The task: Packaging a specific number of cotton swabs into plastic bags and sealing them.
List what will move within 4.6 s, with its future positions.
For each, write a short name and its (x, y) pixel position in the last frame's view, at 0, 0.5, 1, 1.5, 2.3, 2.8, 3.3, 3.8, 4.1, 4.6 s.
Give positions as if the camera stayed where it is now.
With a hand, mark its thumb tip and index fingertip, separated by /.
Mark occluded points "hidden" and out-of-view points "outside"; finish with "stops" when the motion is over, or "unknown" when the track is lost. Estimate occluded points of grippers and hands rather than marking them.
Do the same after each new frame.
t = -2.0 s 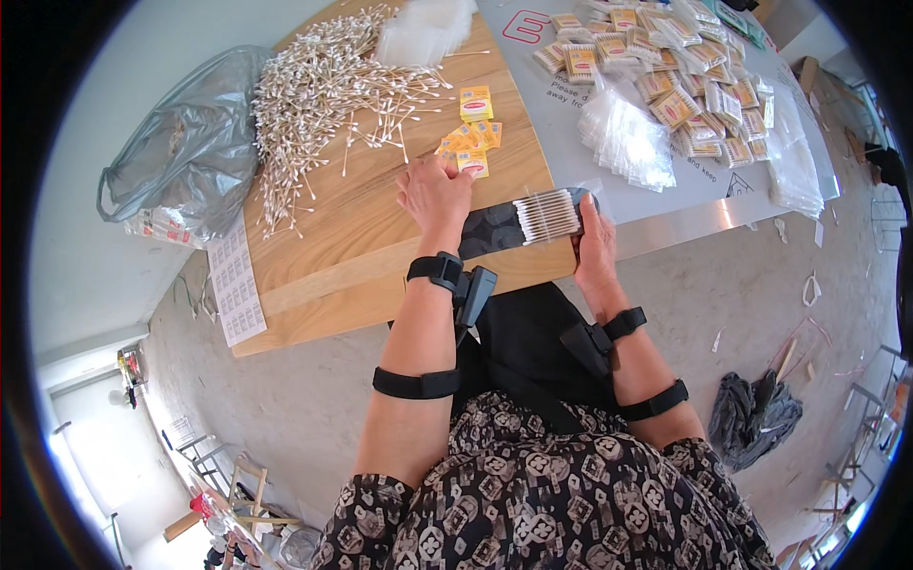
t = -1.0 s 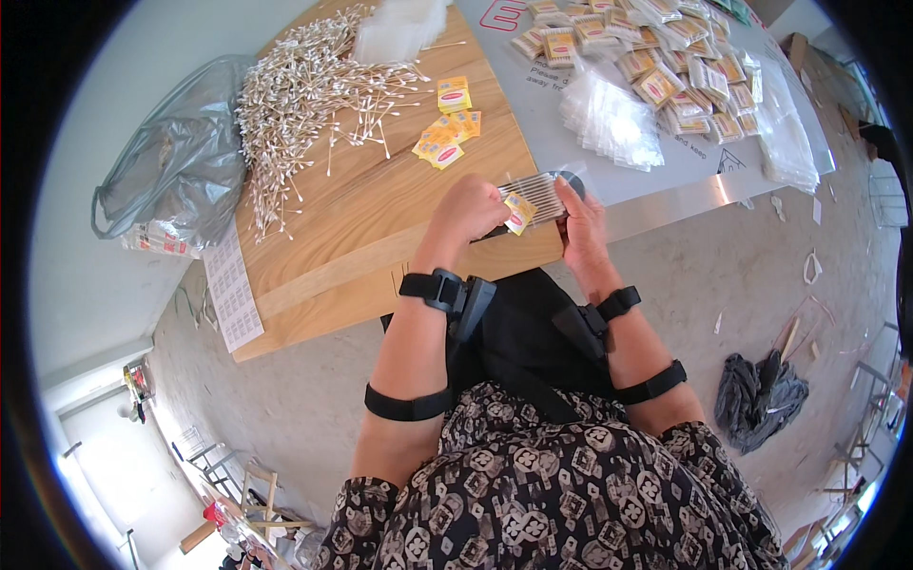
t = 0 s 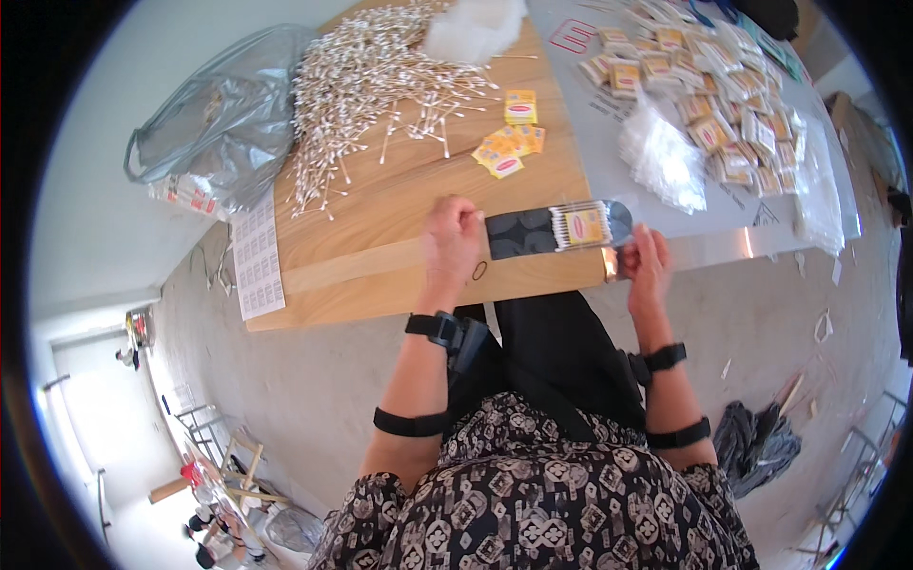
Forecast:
bunch of cotton swabs: hidden (425, 106) (405, 146) (409, 185) (441, 237) stops
left hand: (482, 215)/(471, 212) (470, 125)/(451, 89) (442, 177)/(424, 146) (427, 234)/(389, 204) (435, 253)/(430, 235) (435, 253)/(422, 230) (435, 254)/(435, 242) (435, 254)/(435, 245) (438, 253)/(436, 246) (435, 256)/(427, 231)
right hand: (642, 225)/(634, 239) (560, 244)/(566, 251) (476, 234)/(485, 234) (445, 193)/(438, 176) (472, 207)/(473, 197) (457, 202)/(460, 191) (459, 218)/(464, 209) (469, 197)/(481, 189) (483, 187)/(495, 185) (458, 231)/(464, 225)

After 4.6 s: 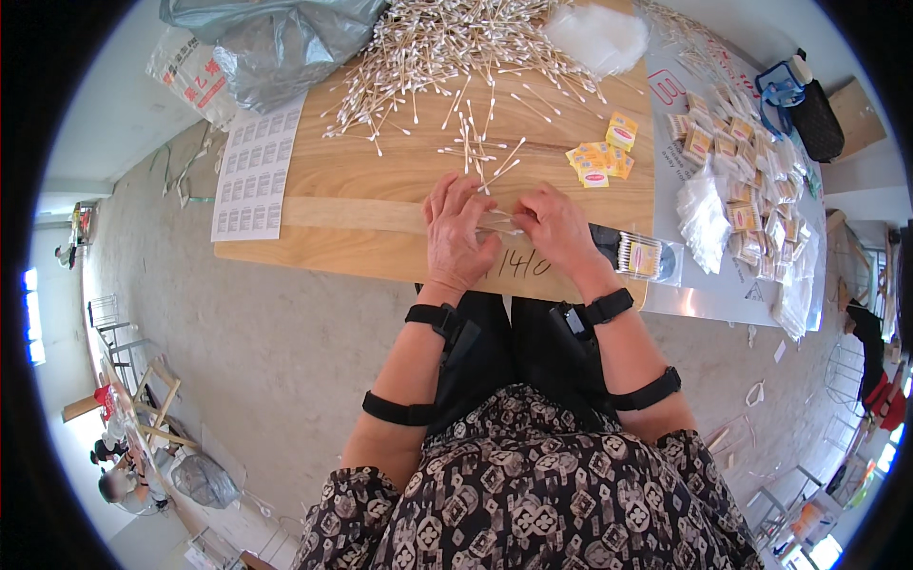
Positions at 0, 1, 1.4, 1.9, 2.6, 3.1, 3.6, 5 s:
left hand: (486, 234)/(489, 207) (488, 248)/(488, 229) (490, 244)/(492, 231) (492, 239)/(494, 227) (497, 236)/(495, 227) (496, 236)/(493, 218) (502, 239)/(493, 215) (502, 235)/(489, 203)
right hand: (519, 218)/(525, 214) (521, 241)/(523, 223) (517, 240)/(523, 230) (520, 231)/(528, 224) (522, 172)/(529, 144) (515, 200)/(518, 196) (476, 165)/(486, 153) (513, 206)/(521, 198)

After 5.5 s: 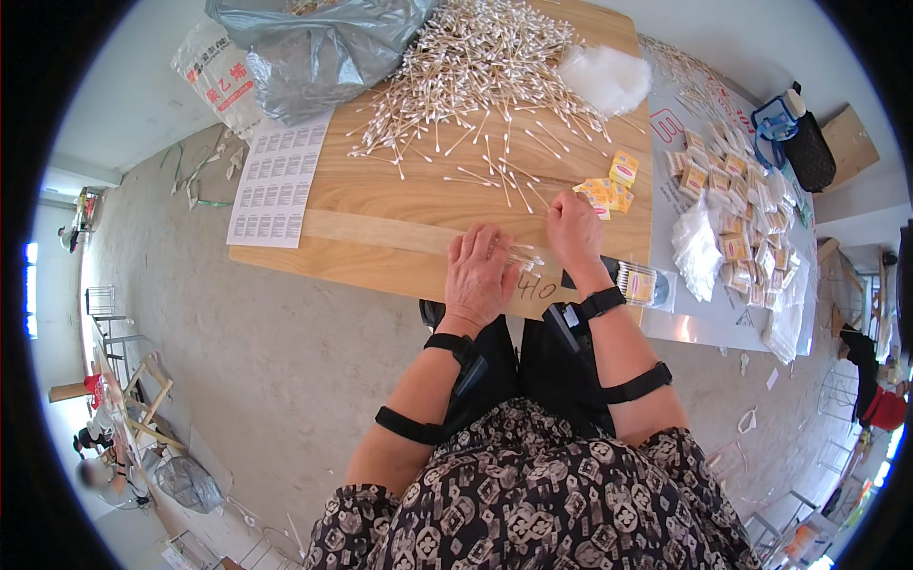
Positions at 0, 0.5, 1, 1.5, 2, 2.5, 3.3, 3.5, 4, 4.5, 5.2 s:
bunch of cotton swabs: (519, 258) (519, 258) (519, 253) (524, 255) (523, 258) (522, 252) (548, 254) (561, 257) (563, 260) stops
left hand: (517, 267)/(509, 235) (516, 266)/(511, 237) (517, 265)/(510, 232) (518, 266)/(511, 235) (532, 287)/(525, 234) (544, 284)/(523, 228) (526, 228)/(522, 205) (550, 242)/(540, 209) (565, 287)/(561, 235) (535, 225)/(535, 205) (563, 291)/(561, 240)
right hand: (552, 208)/(558, 206) (535, 190)/(545, 186) (522, 225)/(529, 227) (548, 185)/(552, 187) (547, 236)/(552, 235) (572, 265)/(575, 259) (578, 228)/(575, 211) (602, 229)/(595, 210) (608, 237)/(597, 218) (601, 235)/(594, 217) (579, 280)/(575, 251)

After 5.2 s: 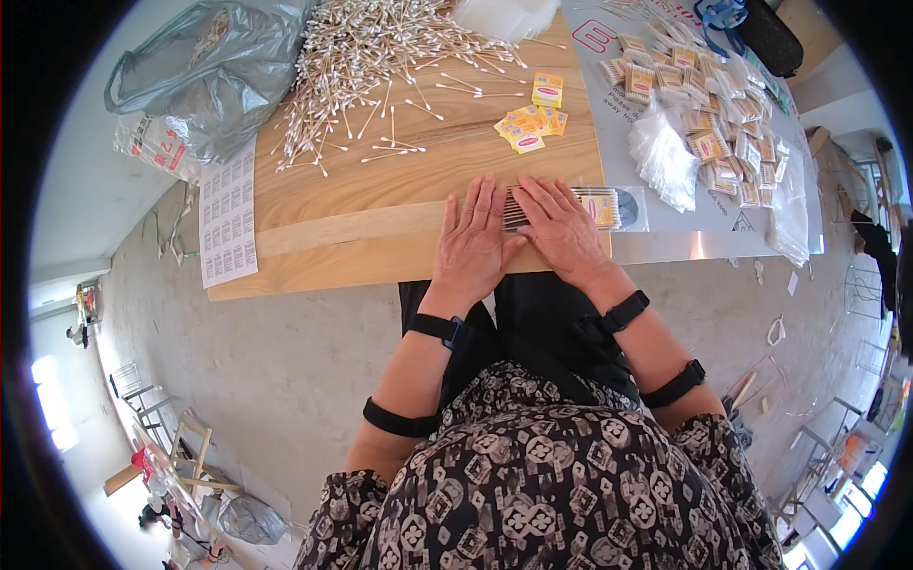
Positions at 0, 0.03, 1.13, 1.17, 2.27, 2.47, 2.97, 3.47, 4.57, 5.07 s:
bunch of cotton swabs: (512, 209) (512, 210) (536, 206) (539, 207) (582, 208) (595, 207) stops
small bunch of cotton swabs: (394, 148) (394, 148) (394, 148) (394, 148) (394, 148) (394, 148) (394, 148) (398, 149) (428, 150) (433, 175)
left hand: (519, 237)/(502, 184) (519, 237)/(502, 185) (543, 248)/(523, 191) (545, 249)/(525, 191) (565, 183)/(549, 154) (575, 188)/(567, 163) (452, 160)/(442, 131) (387, 160)/(382, 133) (425, 170)/(418, 165) (423, 193)/(419, 183)
right hand: (532, 221)/(520, 192) (534, 222)/(520, 193) (577, 235)/(602, 185) (577, 235)/(602, 185) (614, 186)/(600, 185) (613, 186)/(602, 186) (653, 215)/(658, 209) (503, 202)/(500, 194) (455, 132)/(459, 127) (470, 145)/(471, 141)

